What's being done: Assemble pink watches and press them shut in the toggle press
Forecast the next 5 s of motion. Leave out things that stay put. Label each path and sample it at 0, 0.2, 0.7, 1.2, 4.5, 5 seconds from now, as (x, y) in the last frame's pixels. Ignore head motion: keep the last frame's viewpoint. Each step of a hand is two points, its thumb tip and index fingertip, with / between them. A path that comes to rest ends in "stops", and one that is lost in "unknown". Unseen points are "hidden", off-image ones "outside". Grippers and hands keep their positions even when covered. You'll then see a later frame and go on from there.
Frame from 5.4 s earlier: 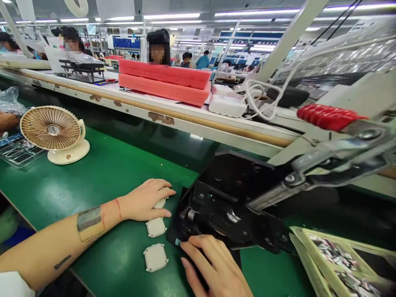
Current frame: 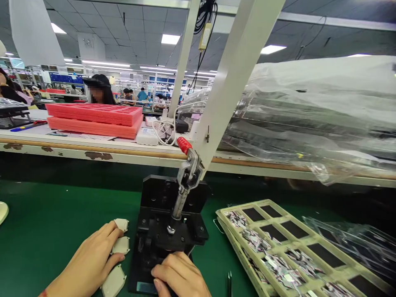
left hand: (119, 249)/(124, 243) (118, 249)/(124, 243) (118, 247)/(126, 239) (123, 240)/(127, 234) (126, 240)/(120, 230) (129, 255)/(119, 236)

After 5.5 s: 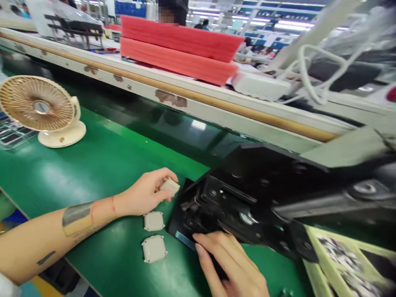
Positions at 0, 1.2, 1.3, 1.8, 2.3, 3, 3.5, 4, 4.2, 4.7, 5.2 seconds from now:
white square watch case: (170, 187) (163, 180) (158, 179) (167, 176) (163, 166) (160, 191) (156, 193) (152, 196) (158, 198) stops
left hand: (173, 194)/(177, 186) (173, 182)/(170, 178) (173, 183)/(166, 177) (176, 182)/(180, 176) (167, 171)/(161, 168) (163, 193)/(171, 189) unknown
right hand: (205, 247)/(195, 241) (206, 252)/(197, 245) (206, 253)/(196, 245) (203, 248)/(194, 240) (197, 248)/(188, 239) (197, 249)/(187, 243) (189, 255)/(188, 245) (193, 257)/(189, 248) (202, 255)/(193, 249) (199, 251)/(190, 243) (198, 250)/(189, 242)

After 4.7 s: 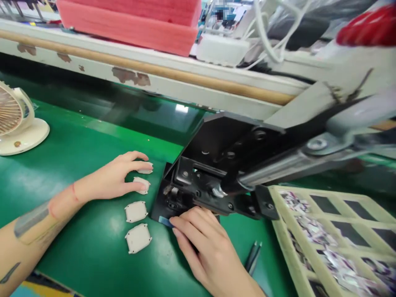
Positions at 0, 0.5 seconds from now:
left hand: (147, 184)/(154, 171) (133, 215)/(132, 211)

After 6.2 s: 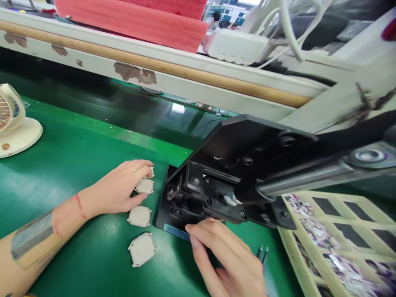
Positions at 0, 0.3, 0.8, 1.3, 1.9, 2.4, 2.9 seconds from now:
white square watch case: (145, 186) (145, 186) (135, 183) (134, 183) (134, 180) (144, 186) (144, 186)
left hand: (144, 190)/(151, 182) (147, 193)/(155, 178) (136, 188)/(145, 178) (146, 193)/(153, 189) (130, 159)/(136, 151) (143, 181)/(139, 160) (150, 188)/(153, 169)

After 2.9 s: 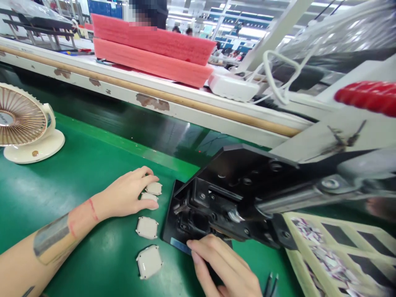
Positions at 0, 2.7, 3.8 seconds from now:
left hand: (157, 202)/(161, 183) (152, 210)/(165, 188) (162, 218)/(160, 196)

